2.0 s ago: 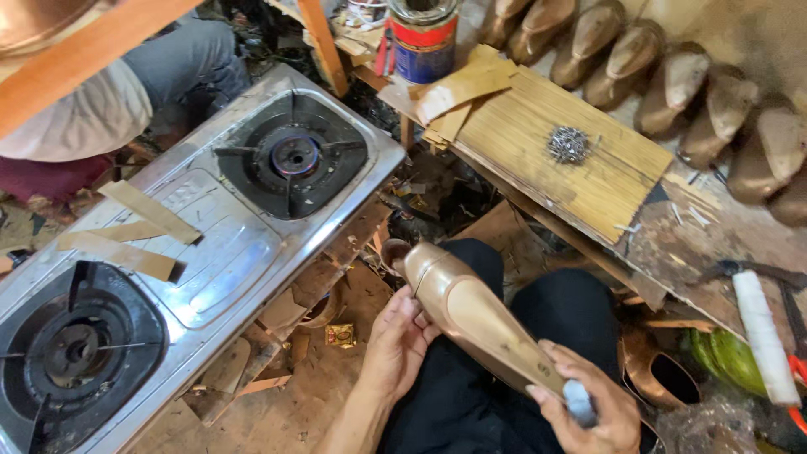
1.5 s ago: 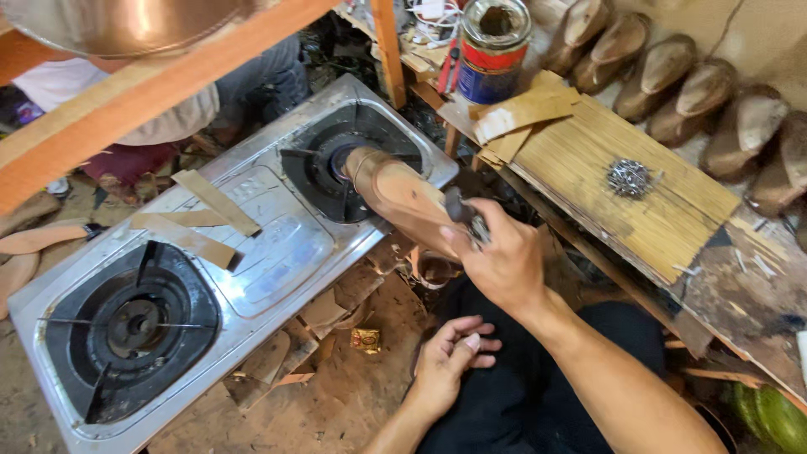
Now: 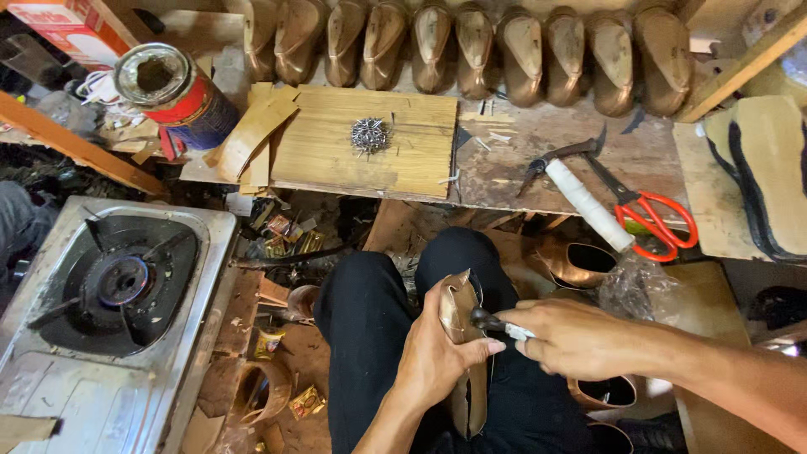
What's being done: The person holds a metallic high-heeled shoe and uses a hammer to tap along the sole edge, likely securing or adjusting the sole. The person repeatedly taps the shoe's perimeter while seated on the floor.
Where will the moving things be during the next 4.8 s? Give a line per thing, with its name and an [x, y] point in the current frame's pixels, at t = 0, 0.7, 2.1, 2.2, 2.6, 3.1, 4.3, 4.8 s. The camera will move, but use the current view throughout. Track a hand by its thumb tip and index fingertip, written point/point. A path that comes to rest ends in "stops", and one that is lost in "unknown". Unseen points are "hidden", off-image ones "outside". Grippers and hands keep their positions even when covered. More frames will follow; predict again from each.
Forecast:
metallic bronze shoe on a last: [465, 349] [443, 348] [458, 355] [459, 353] [476, 357] [464, 358] [481, 372] [470, 367]
lasting pliers with wrapped handles: [502, 327] [422, 160] [476, 305] [478, 304] [506, 295] [487, 313] [510, 302] [489, 312]
left hand: [498, 349]/[452, 278] [444, 321]/[429, 283] [448, 300]/[441, 266] [445, 295]/[443, 266] [475, 300]/[458, 267] [452, 297]/[454, 270] [481, 299]/[466, 267] [458, 293]/[459, 271]
right hand: [523, 349]/[507, 339] [427, 176]/[443, 176] [501, 320]/[468, 280] [498, 326]/[474, 286] [525, 313]/[509, 296] [502, 337]/[481, 289] [539, 327]/[513, 288] [495, 331]/[490, 293]

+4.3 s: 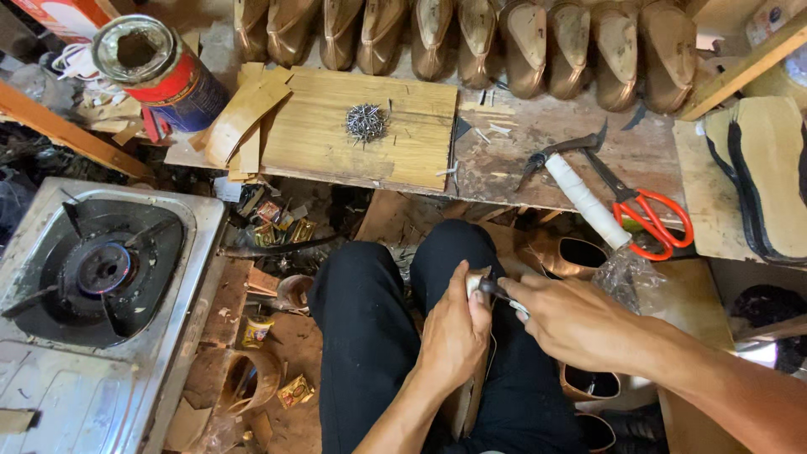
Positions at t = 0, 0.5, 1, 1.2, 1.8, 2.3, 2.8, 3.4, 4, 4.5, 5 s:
metallic bronze shoe on a last: [473, 366] [462, 361] [466, 363] [470, 366] [486, 365] [474, 369] [466, 367] [470, 374] [470, 373] [479, 366] [450, 373]
lasting pliers with wrapped handles: [504, 296] [483, 306] [476, 286] [485, 263] [516, 316] [504, 322] [504, 321] [503, 326] [494, 334] [507, 332] [471, 352]
left hand: [476, 293]/[461, 260] [452, 286]/[453, 265] [452, 308]/[460, 275] [456, 316]/[461, 277] [483, 309]/[476, 273] [478, 302]/[472, 272] [472, 301]/[472, 271] [473, 306]/[470, 278] [461, 311]/[462, 284] [474, 335]/[470, 294] [431, 341]/[445, 297]
right hand: [532, 323]/[508, 282] [488, 325]/[484, 287] [471, 300]/[470, 261] [475, 291]/[474, 277] [541, 349]/[513, 301] [515, 343]/[501, 289] [508, 341]/[500, 294] [510, 343]/[500, 297] [501, 353]/[493, 311] [523, 359]/[504, 326] [484, 379]/[479, 332]

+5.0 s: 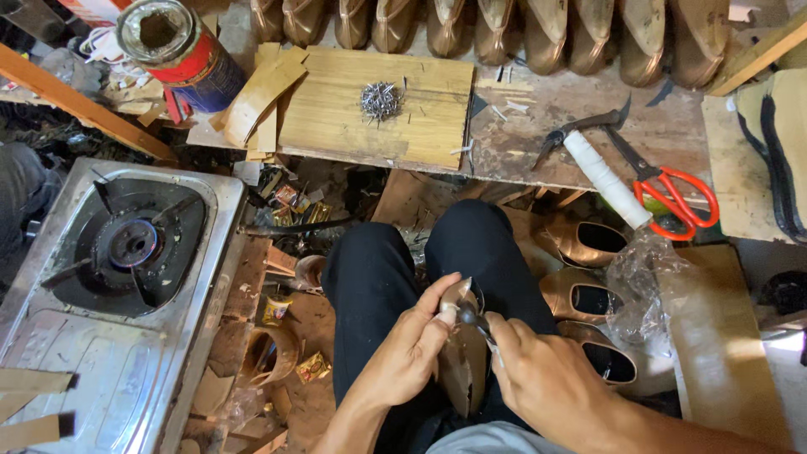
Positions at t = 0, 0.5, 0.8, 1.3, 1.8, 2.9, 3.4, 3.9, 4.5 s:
metallic bronze shoe on a last: [463, 349] [431, 351] [428, 352] [447, 325] [452, 321] stops
lasting pliers with wrapped handles: [484, 332] [438, 347] [475, 378] [496, 382] stops
hammer with white wrapped handle: [601, 173] [601, 173] [601, 173] [579, 149] [472, 265] [564, 300] [479, 266] [517, 282] [563, 170]
left hand: [444, 318]/[459, 276] [406, 333]/[421, 296] [379, 316]/[392, 288] [405, 245]/[441, 245] [401, 248]/[445, 244] [397, 249]/[448, 243] [397, 243]/[447, 237] [398, 245]/[449, 240] [447, 258]/[439, 242]
right hand: [496, 357]/[492, 312] [464, 378]/[455, 321] [486, 406]/[483, 350] [574, 165]/[582, 135] [470, 287]/[467, 265] [488, 301]/[492, 282] [488, 296]/[499, 282] [520, 314]/[512, 287] [560, 199]/[577, 160]

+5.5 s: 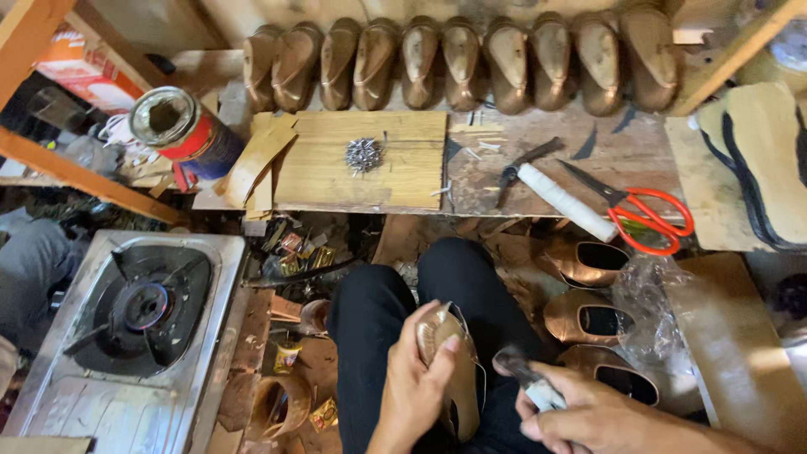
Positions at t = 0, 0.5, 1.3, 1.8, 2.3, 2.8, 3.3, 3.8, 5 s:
metallic bronze shoe on a last: [454, 368] [466, 365] [490, 368] [437, 335] [391, 321] [412, 330] [413, 327] [423, 337] [424, 344]
lasting pliers with wrapped handles: [532, 383] [533, 381] [539, 357] [489, 324] [421, 312] [468, 341] [442, 313] [475, 342] [471, 349]
left hand: [450, 342]/[438, 309] [479, 361]/[459, 318] [505, 379]/[486, 328] [462, 342]/[424, 291] [358, 316]/[369, 274] [408, 339]/[405, 302] [394, 330]/[397, 281] [421, 341]/[413, 300] [424, 355]/[412, 308]
right hand: [533, 419]/[508, 387] [540, 409]/[529, 415] [564, 384]/[523, 346] [511, 348]/[481, 301] [436, 322]/[411, 280] [476, 359]/[457, 354] [461, 328]/[430, 286] [490, 362]/[465, 351] [491, 380]/[457, 349]

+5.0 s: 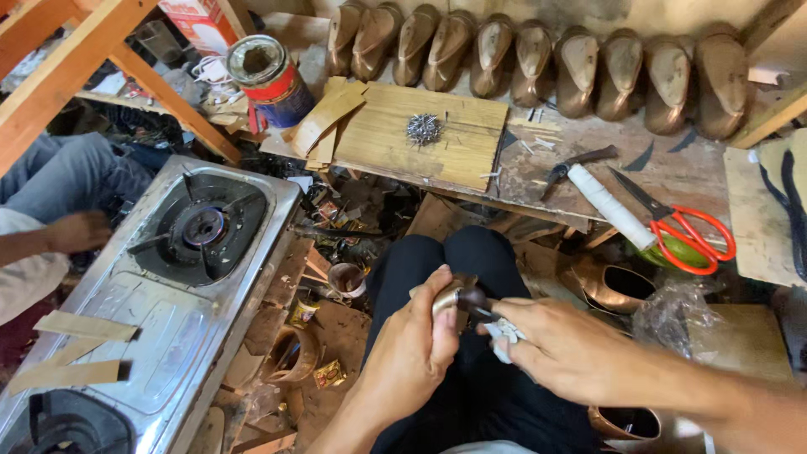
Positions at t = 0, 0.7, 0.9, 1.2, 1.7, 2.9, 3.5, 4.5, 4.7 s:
metallic bronze shoe on a last: [453, 303] [445, 303] [456, 304] [442, 297] [447, 304] [442, 312] [444, 319] [442, 324] [443, 328]
lasting pliers with wrapped handles: [493, 322] [475, 324] [489, 323] [457, 307] [462, 319] [455, 356] [456, 371] [454, 398] [456, 397]
left hand: [452, 311]/[446, 270] [431, 305]/[432, 274] [453, 317]/[444, 274] [424, 294]/[430, 269] [421, 303]/[429, 274] [419, 331]/[419, 315] [422, 340]/[421, 307] [424, 370]/[422, 340] [426, 376]/[423, 351]
right hand: [507, 352]/[479, 318] [476, 346]/[458, 305] [518, 351]/[480, 297] [465, 325]/[452, 276] [482, 338]/[464, 292] [453, 366]/[449, 317] [464, 393]/[454, 337] [463, 423]/[459, 366] [469, 427]/[462, 367]

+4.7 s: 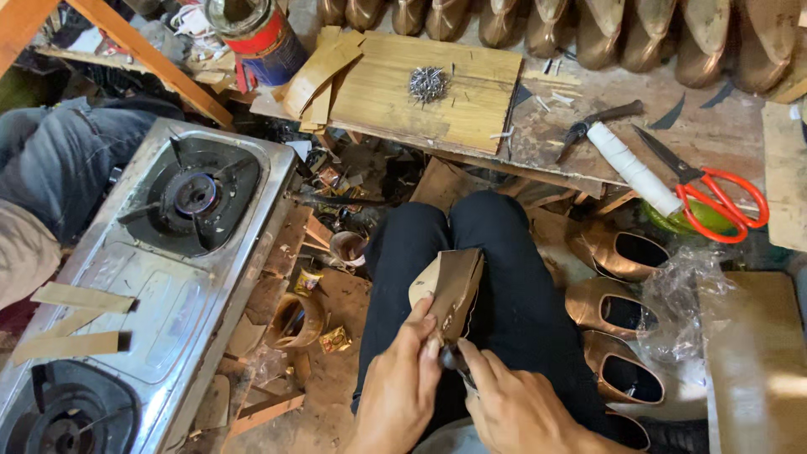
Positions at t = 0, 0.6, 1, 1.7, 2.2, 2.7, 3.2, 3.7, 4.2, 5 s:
metallic bronze shoe on a last: [448, 299] [446, 300] [448, 298] [439, 300] [435, 299] [418, 335] [468, 304] [467, 313] [467, 305] [471, 301]
lasting pliers with wrapped handles: [460, 367] [462, 375] [473, 385] [458, 356] [524, 360] [495, 383] [495, 383] [495, 383] hidden hidden
hammer with white wrapped handle: [628, 163] [628, 163] [628, 163] [628, 163] [628, 163] [628, 163] [613, 150] [525, 276] [539, 252] [558, 216]
left hand: [430, 347]/[426, 322] [428, 348]/[425, 331] [425, 350]/[422, 336] [411, 330]/[405, 317] [386, 309]/[397, 312] [392, 295]/[392, 283] [479, 218]/[480, 219] [473, 222]/[477, 225] [448, 200]/[474, 226] [444, 202]/[479, 209]
right hand: [472, 395]/[466, 336] [467, 391]/[458, 358] [475, 400]/[461, 406] [464, 376]/[472, 370] [474, 361]/[468, 349] [512, 356]/[515, 333] [611, 170]/[629, 139] [525, 310]/[534, 276] [526, 290]/[531, 270] [543, 261]/[544, 237]

